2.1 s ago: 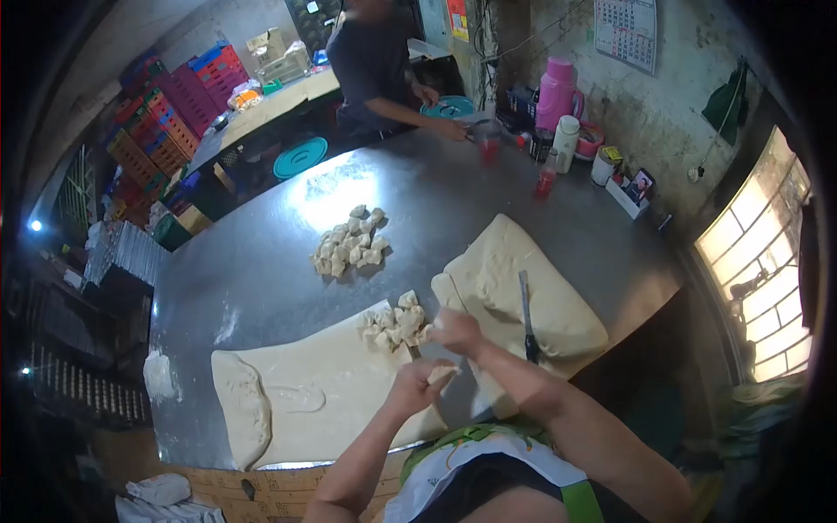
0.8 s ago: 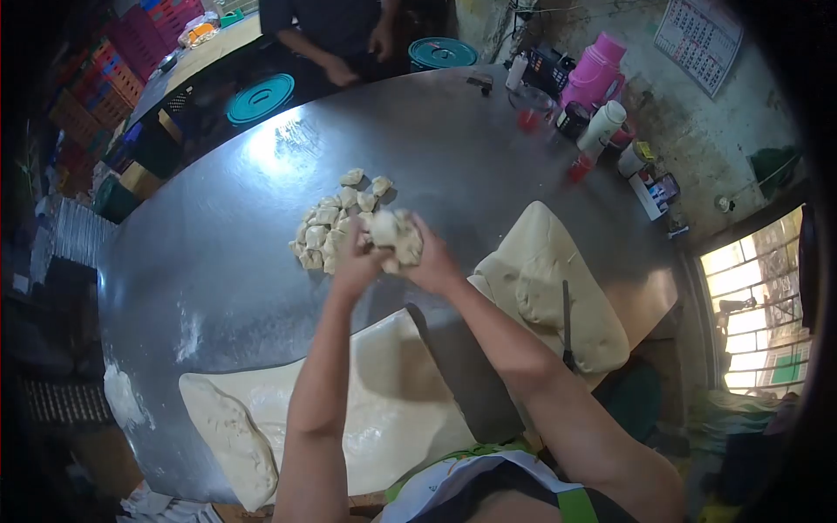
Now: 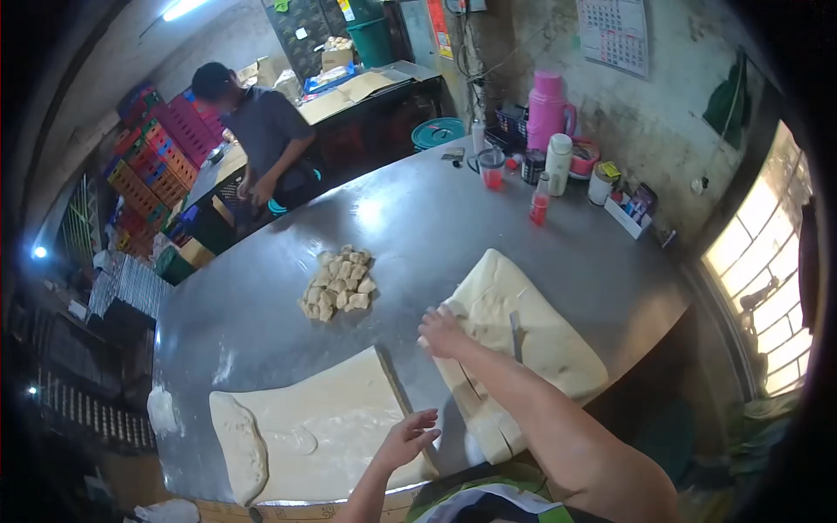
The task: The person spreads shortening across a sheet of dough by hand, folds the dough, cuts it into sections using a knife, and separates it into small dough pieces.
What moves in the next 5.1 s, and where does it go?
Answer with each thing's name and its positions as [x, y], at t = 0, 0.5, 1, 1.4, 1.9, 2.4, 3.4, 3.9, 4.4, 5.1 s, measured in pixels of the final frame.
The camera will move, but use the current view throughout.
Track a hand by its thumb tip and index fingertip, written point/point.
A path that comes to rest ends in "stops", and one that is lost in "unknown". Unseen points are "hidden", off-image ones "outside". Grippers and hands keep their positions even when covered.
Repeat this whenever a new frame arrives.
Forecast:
long strip of dough: [463, 388] [515, 411] [434, 452] [356, 430] [403, 411] [388, 418] [409, 437] [394, 406] [369, 412] [367, 413]
left hand: [436, 432]/[434, 415] [484, 443]/[483, 426] [393, 464]/[392, 441] [381, 437]/[368, 417] [415, 429]/[413, 420] [393, 417]/[383, 402] [407, 440]/[412, 431] [393, 421]/[399, 412] [368, 417]/[368, 405] [382, 420]/[383, 410]
right hand: [427, 345]/[425, 333] [498, 462]/[527, 446] [415, 460]/[418, 452] [337, 475]/[329, 451] [400, 438]/[401, 415] [385, 440]/[388, 409] [415, 397]/[425, 386] [380, 420]/[386, 407] [356, 437]/[359, 412] [368, 435]/[367, 414]

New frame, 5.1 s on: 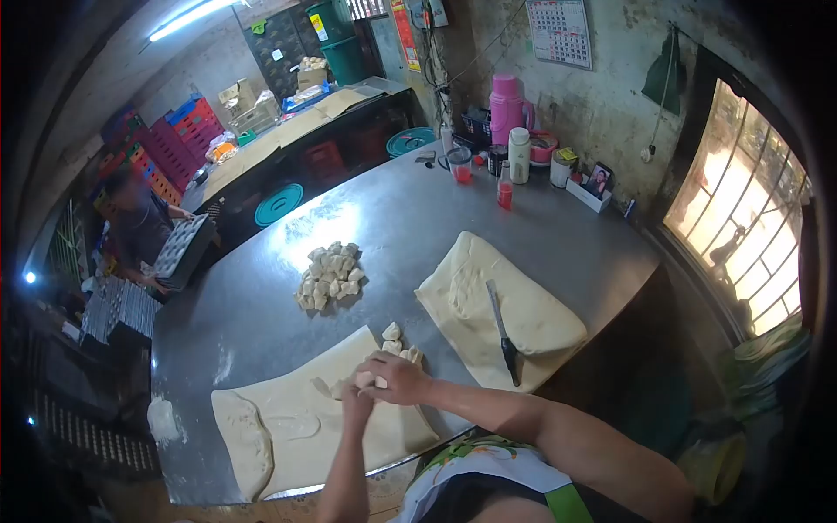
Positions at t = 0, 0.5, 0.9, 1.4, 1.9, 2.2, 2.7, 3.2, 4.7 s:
long strip of dough: [366, 380] [358, 382] [372, 371] [377, 376] [382, 380] [382, 370] [373, 379] [392, 379] [348, 346]
left hand: [380, 383]/[381, 373] [356, 376]/[354, 358] [379, 383]/[382, 369] [388, 375]/[383, 358] [392, 379]/[394, 361] [393, 374]/[395, 360] [379, 372]/[375, 355] [405, 391]/[404, 382] [363, 349]/[337, 320]
right hand: [369, 388]/[367, 370] [363, 392]/[356, 372] [363, 380]/[366, 363] [382, 398]/[378, 381] [389, 367]/[394, 343] [372, 377]/[380, 359] [379, 396]/[368, 377] [395, 368]/[406, 359] [384, 384]/[377, 354]

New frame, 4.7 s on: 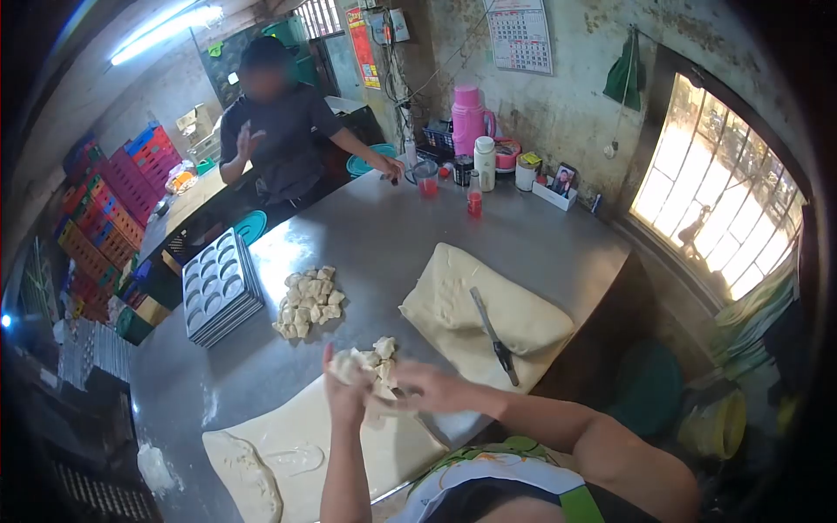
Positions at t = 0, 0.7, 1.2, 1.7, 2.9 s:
long strip of dough: [348, 370] [414, 380] [409, 388] [409, 388] hidden
left hand: [365, 372]/[332, 346] [421, 399]/[413, 387] [414, 390]/[409, 375] [403, 385]/[399, 367] [317, 318]/[318, 314]
right hand: [395, 403]/[383, 375] [408, 380]/[408, 366] [419, 400]/[410, 381] [407, 391]/[402, 373] [352, 313]/[348, 286]

